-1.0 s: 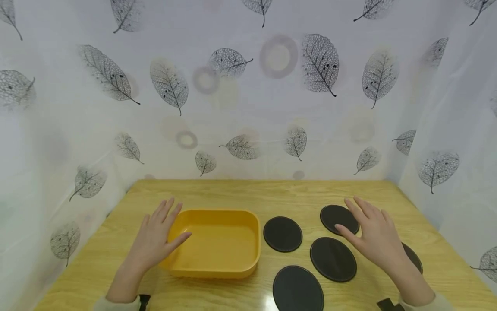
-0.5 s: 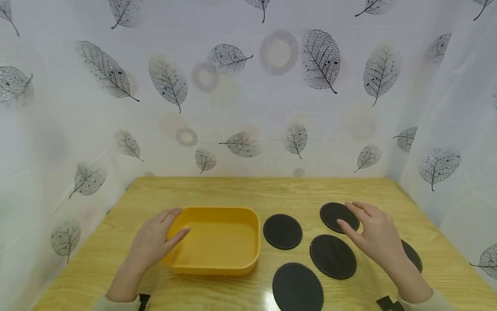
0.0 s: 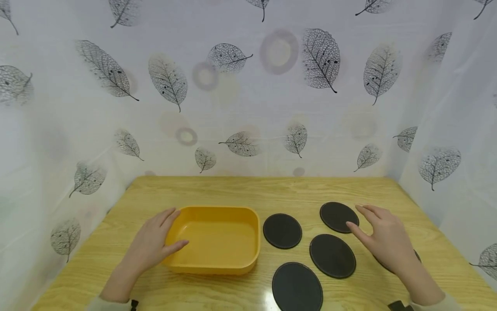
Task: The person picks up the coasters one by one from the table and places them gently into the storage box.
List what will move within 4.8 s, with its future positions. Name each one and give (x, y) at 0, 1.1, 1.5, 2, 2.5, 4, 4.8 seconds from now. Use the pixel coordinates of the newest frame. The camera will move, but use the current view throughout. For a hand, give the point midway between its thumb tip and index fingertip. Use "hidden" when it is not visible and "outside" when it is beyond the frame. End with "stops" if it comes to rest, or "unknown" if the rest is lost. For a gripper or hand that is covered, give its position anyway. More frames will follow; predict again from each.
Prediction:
round black coaster: (397, 256) (397, 256) (397, 256) (394, 254) (395, 253) (363, 227) (282, 213)
left hand: (183, 226) (181, 239) (181, 239) unknown
right hand: (352, 218) (382, 230) (384, 234) (389, 244) (389, 244) (370, 213) (290, 198)

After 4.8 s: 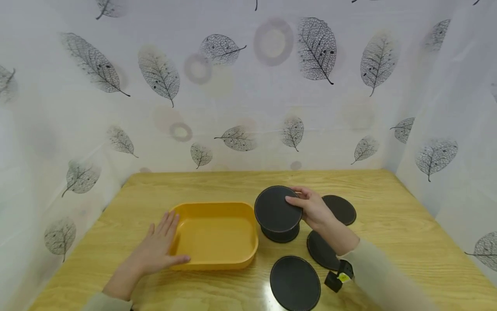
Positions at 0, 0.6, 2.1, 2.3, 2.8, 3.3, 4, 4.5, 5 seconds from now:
round black coaster: (278, 209) (233, 221) (228, 239) stops
right hand: (286, 193) (239, 203) (279, 200) (291, 202) (318, 208) (327, 218) (326, 230) (326, 235) (324, 236)

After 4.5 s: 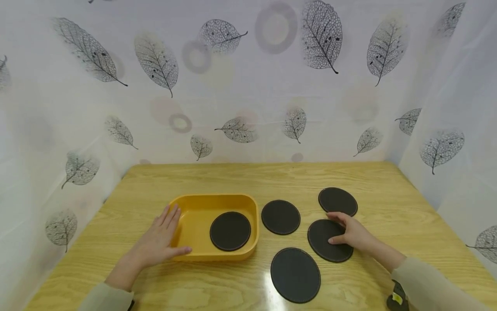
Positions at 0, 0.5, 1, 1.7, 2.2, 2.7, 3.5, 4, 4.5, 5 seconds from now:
round black coaster: (330, 241) (330, 245) (332, 248) (330, 232) (311, 217) (272, 210) (232, 215) (232, 222) (233, 228) (233, 228)
right hand: (327, 228) (325, 229) (328, 229) (332, 218) (315, 205) (278, 197) (236, 200) (240, 196) (259, 193) (289, 207)

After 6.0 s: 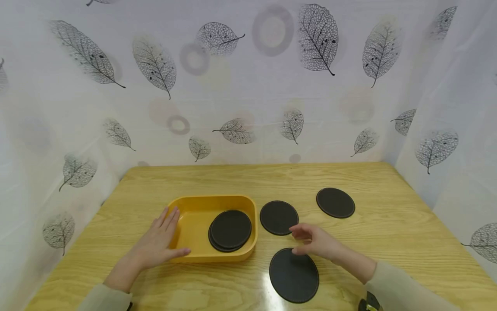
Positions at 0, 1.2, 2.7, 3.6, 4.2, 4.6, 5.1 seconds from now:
round black coaster: (294, 275) (294, 272) (292, 239) (244, 212) (232, 221) (231, 227) (231, 227)
right hand: (291, 240) (290, 258) (293, 224) (249, 195) (239, 195) (251, 192) (277, 192)

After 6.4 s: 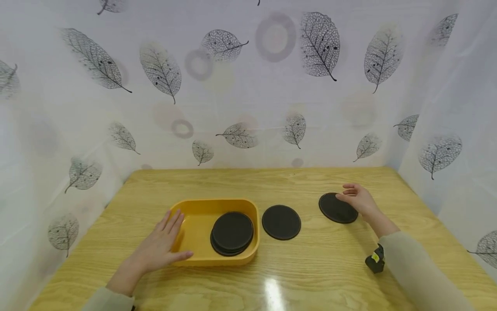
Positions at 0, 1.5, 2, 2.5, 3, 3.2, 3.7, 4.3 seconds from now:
round black coaster: (338, 208) (338, 209) (340, 209) (339, 210) (329, 207) (320, 206) (281, 211) (243, 217)
right hand: (340, 190) (338, 198) (342, 198) (342, 197) (333, 193) (325, 193) (289, 196) (248, 200)

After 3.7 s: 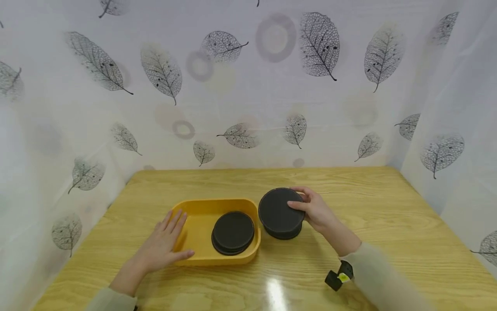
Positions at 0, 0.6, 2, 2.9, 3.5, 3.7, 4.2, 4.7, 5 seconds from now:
round black coaster: (281, 211) (243, 217) (235, 230) stops
right hand: (289, 196) (249, 200) (269, 196) (288, 205) (284, 214) (284, 215) (286, 215) (289, 210) (289, 209)

